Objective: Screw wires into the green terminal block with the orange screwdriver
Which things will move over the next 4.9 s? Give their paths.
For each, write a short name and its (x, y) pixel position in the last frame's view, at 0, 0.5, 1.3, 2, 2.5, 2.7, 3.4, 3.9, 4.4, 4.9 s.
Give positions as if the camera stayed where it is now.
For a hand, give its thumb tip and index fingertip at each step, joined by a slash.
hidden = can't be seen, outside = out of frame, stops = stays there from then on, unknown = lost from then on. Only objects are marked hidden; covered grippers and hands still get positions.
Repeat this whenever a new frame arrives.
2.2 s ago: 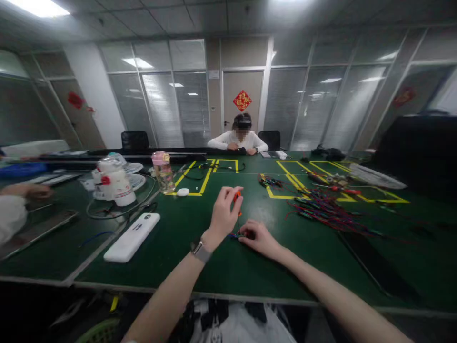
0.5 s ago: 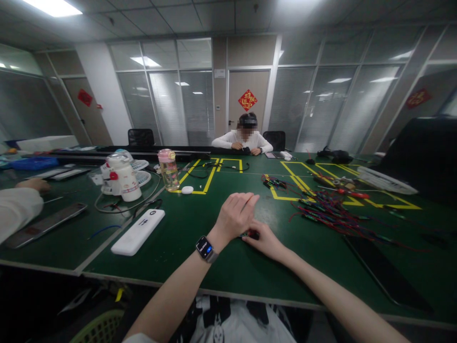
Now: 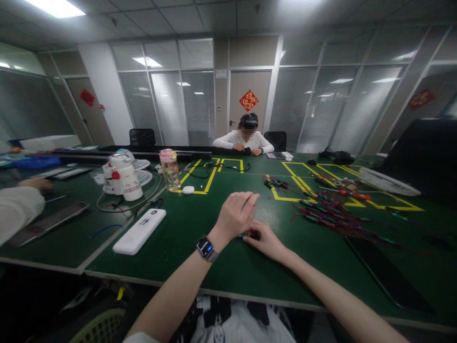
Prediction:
orange screwdriver: hidden (252, 207) (249, 207) (245, 206) (245, 205) (244, 205) (242, 206) (245, 206) (247, 207) hidden
left hand: (253, 207)/(259, 196) (254, 207)/(257, 196) (248, 200)/(256, 191) (251, 201)/(253, 192) (250, 200)/(254, 191) (247, 200)/(253, 188) (250, 199)/(251, 192) (250, 200)/(254, 193) (253, 203)/(253, 192) (259, 210)/(261, 195)

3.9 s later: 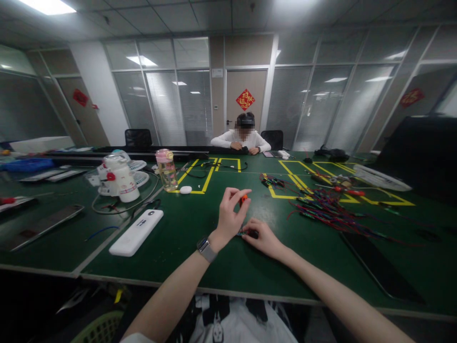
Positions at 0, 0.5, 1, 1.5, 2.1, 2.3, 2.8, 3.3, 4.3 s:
left hand: (247, 199)/(251, 191) (250, 202)/(250, 191) (256, 208)/(258, 194) (252, 204)/(258, 189) (254, 204)/(256, 192) (252, 204)/(257, 191) (255, 204)/(255, 194) (254, 204)/(256, 192) (248, 199)/(251, 188)

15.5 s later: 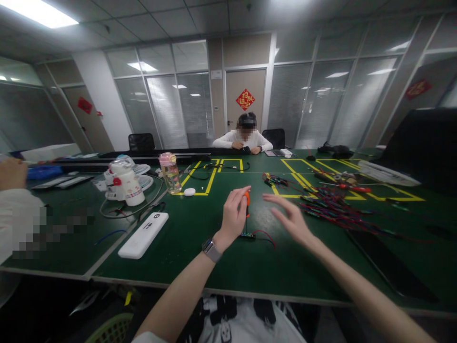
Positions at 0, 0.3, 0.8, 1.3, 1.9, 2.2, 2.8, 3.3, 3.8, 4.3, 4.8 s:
right hand: (262, 215)/(257, 206) (247, 241)/(246, 236) (246, 239)/(245, 235) stops

